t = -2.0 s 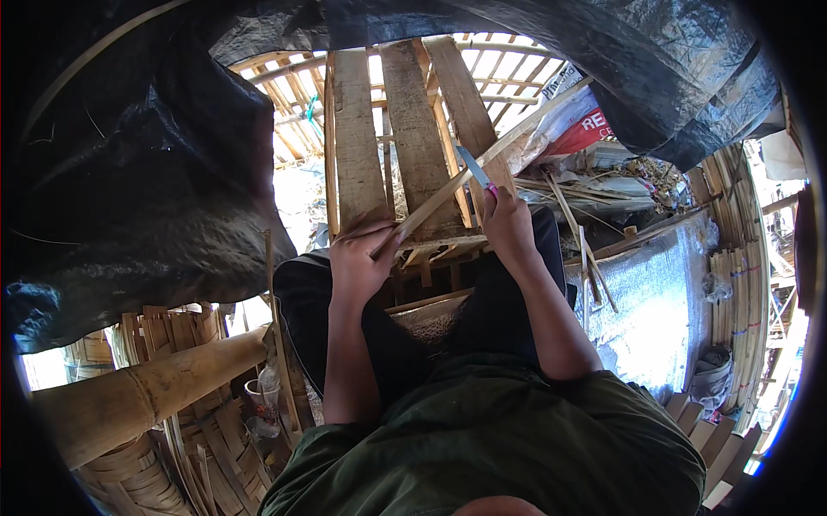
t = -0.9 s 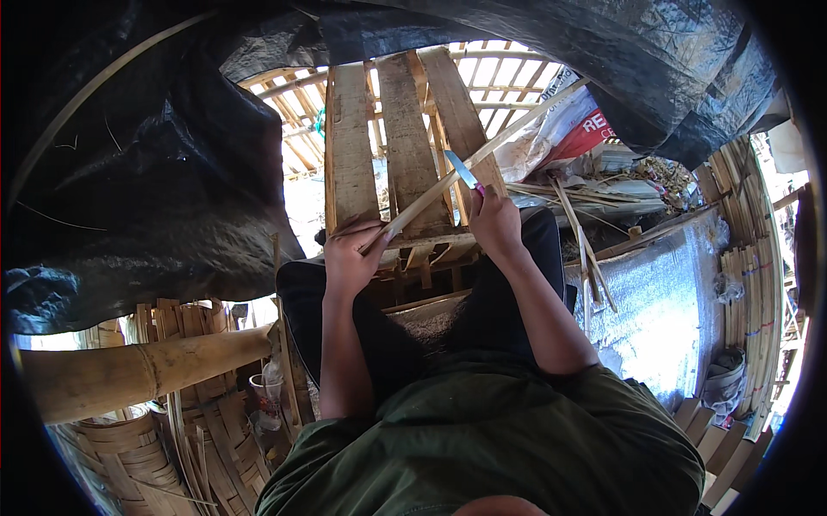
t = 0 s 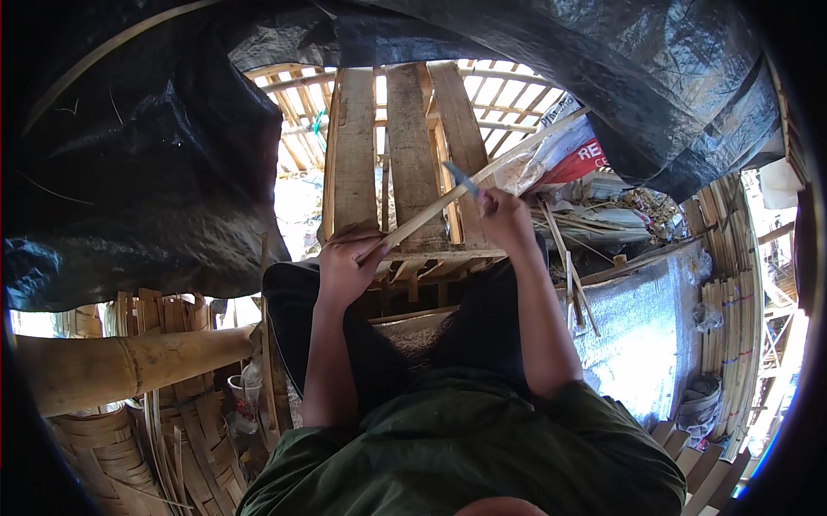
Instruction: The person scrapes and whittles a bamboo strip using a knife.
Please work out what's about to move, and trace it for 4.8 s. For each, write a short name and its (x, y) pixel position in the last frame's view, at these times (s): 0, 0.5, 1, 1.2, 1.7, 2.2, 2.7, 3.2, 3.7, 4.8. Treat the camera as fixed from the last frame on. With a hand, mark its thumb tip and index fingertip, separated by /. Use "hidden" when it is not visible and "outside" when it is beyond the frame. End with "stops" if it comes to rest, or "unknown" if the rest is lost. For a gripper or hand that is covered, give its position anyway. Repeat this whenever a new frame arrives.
long thin bamboo strip: (476, 178) (466, 183) (467, 183) (467, 183) (475, 182) (476, 181) (470, 185) (471, 185) (470, 185) (462, 192)
knife with pink handle: (473, 190) (470, 173) (468, 172) (468, 172) (470, 173) (464, 174) (452, 182) (448, 183) (442, 193) (448, 192)
left hand: (387, 244)/(383, 239) (388, 243)/(385, 240) (386, 242)/(383, 239) (387, 242)/(384, 238) (389, 243)/(386, 239) (387, 244)/(384, 240) (387, 246)/(386, 237) (390, 247)/(388, 239) (382, 249)/(382, 247) (611, 505)/(605, 408)
right hand: (485, 192)/(485, 196) (474, 169)/(487, 190) (471, 168)/(482, 188) (471, 169)/(481, 188) (471, 170)/(481, 192) (472, 171)/(483, 192) (456, 177)/(474, 199) (445, 192)/(463, 187) (436, 212)/(457, 197) (438, 208)/(461, 193)

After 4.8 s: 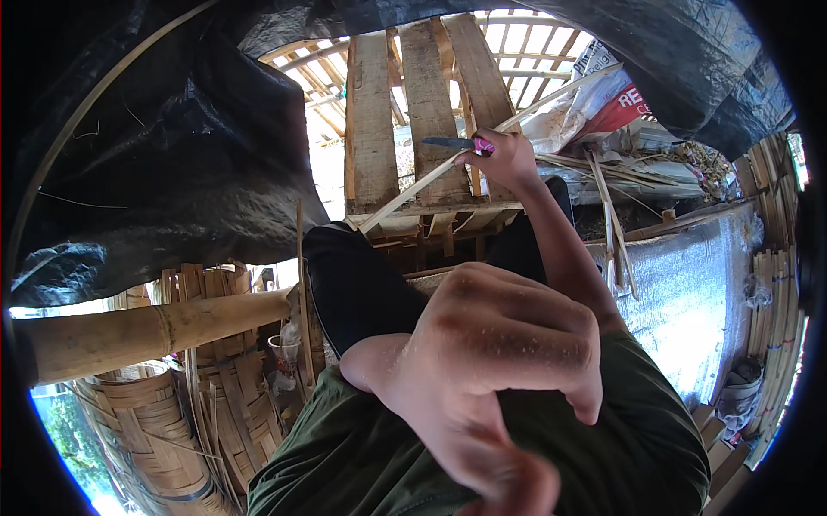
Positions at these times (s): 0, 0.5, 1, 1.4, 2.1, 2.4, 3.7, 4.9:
long thin bamboo strip: (481, 142) (494, 134) (495, 133) (494, 132) (497, 131) (499, 130) (509, 121) (492, 126)
knife with pink handle: (465, 143) (464, 143) (465, 144) (462, 142) (462, 146) (463, 144) (475, 135) (486, 132)
left hand: outside/(576, 397) (419, 163)/(418, 160) (426, 189)/(417, 176) (419, 183)/(412, 176) (420, 191)/(410, 186) (417, 190)/(411, 183) stops
right hand: (456, 160)/(480, 143) (456, 160)/(479, 140) (456, 161)/(478, 144) (455, 159)/(475, 140) (466, 152)/(472, 129) (474, 148)/(477, 140) (489, 141)/(487, 131) (500, 141)/(495, 126)

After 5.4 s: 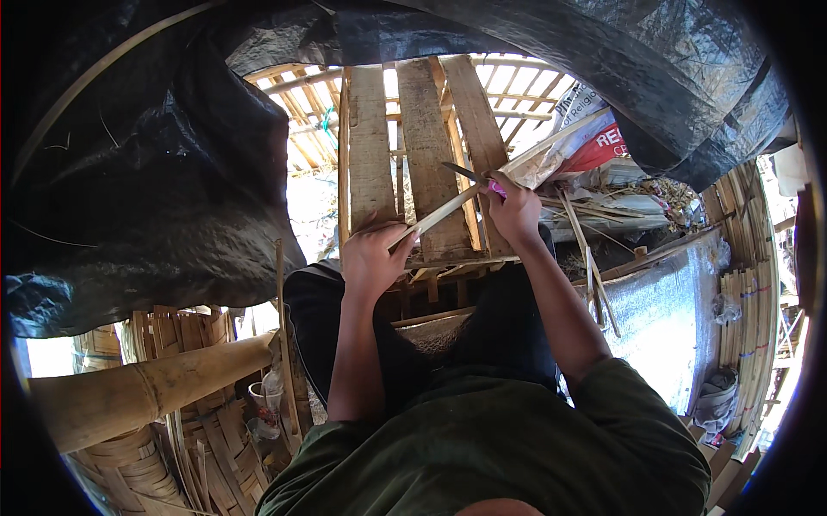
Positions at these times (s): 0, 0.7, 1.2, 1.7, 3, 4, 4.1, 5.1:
knife with pink handle: (481, 179) (478, 180) (472, 180) (478, 183) (451, 186) (493, 168) stops
right hand: (487, 189)/(489, 177) (481, 188)/(486, 173) (478, 188)/(482, 172) (483, 191)/(488, 171) (459, 180)/(468, 203) (499, 171)/(509, 191) stops

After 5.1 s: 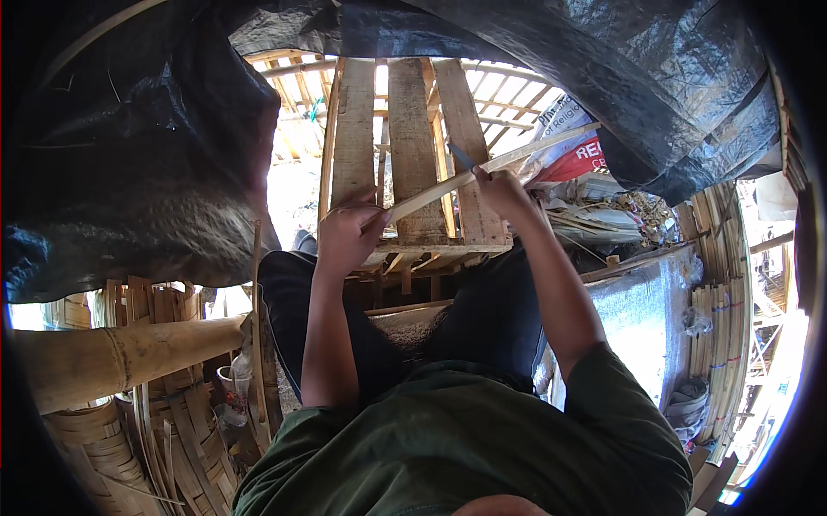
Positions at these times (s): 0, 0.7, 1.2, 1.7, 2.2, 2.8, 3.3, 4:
knife with pink handle: (470, 165) (456, 172) (470, 168) (483, 170) (480, 171) (479, 172) (468, 172) (473, 187)
right hand: (476, 163)/(488, 192) (466, 170)/(480, 192) (462, 171)/(475, 193) (476, 173)/(486, 194) (486, 169)/(494, 195) (484, 171)/(494, 198) (478, 174)/(490, 204) (487, 198)/(486, 215)

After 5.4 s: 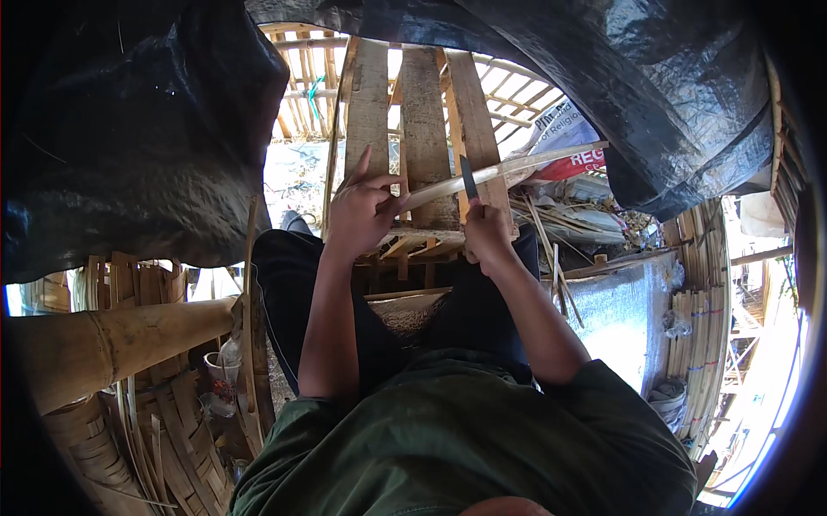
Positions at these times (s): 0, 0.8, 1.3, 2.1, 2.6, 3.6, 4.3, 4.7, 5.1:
long thin bamboo strip: (491, 172) (483, 172) (483, 175) (496, 176) (498, 179) (499, 178) (447, 208) (439, 235) (473, 201)
knife with pink handle: (470, 190) (439, 199) (489, 171) (493, 170) (498, 169) (499, 183) (486, 177) (493, 190) (530, 166)
left hand: (403, 197)/(390, 210) (402, 203)/(397, 206) (402, 205)/(400, 202) (404, 208)/(399, 205) (403, 206)/(394, 205) (390, 209)/(381, 211) (301, 309)/(298, 302) (270, 390)/(268, 373) (357, 302)/(357, 291)
right hand: (468, 203)/(458, 225) (446, 219)/(444, 237) (501, 184)/(498, 185) (497, 167)/(500, 187) (484, 166)/(489, 191) (497, 186)/(494, 215) (440, 186)/(450, 197) (433, 215)/(450, 226) (482, 169)/(488, 180)

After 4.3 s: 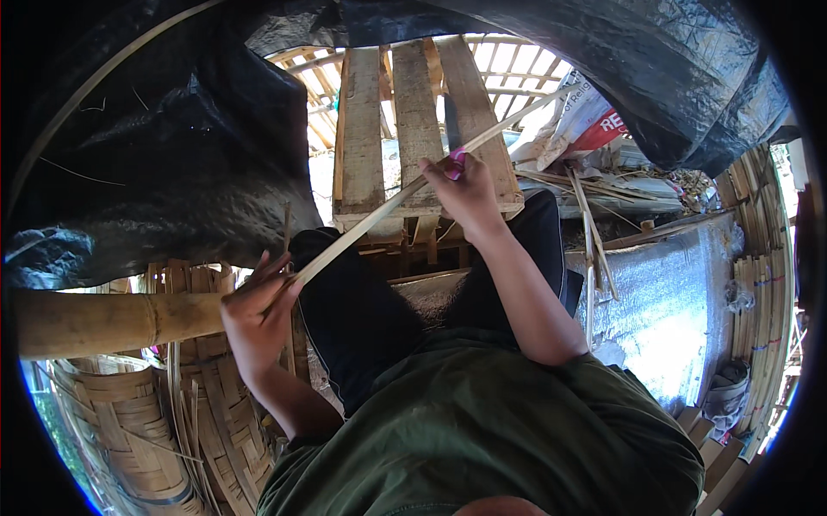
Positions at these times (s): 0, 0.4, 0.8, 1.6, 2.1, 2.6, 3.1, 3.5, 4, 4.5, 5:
long thin bamboo strip: (421, 182) (398, 205) (438, 171) (456, 111) (452, 117) (445, 121) (448, 121) (446, 123) (442, 125) (435, 130) (437, 129)
knife with pink handle: (454, 146) (434, 153) (492, 123) (517, 149) (463, 155) (459, 165) (459, 165) (466, 165) (494, 135) (453, 125) (414, 146)
left hand: (293, 282)/(291, 276) (260, 343)/(257, 328) (330, 271)/(328, 261) (365, 172)/(360, 171) (368, 182)/(364, 185) (367, 184)/(363, 189) (367, 184)/(364, 181) (367, 188)/(361, 193) (370, 187)/(367, 189) stops
right hand: (421, 164)/(437, 173) (394, 189)/(420, 197) (455, 139)/(468, 150) (517, 156)/(507, 173) (479, 166)/(481, 169) (514, 145)/(491, 125) (495, 149)/(489, 110) (485, 175)/(486, 163) (501, 144)/(509, 142) (457, 123)/(477, 139) (424, 137)/(448, 162)

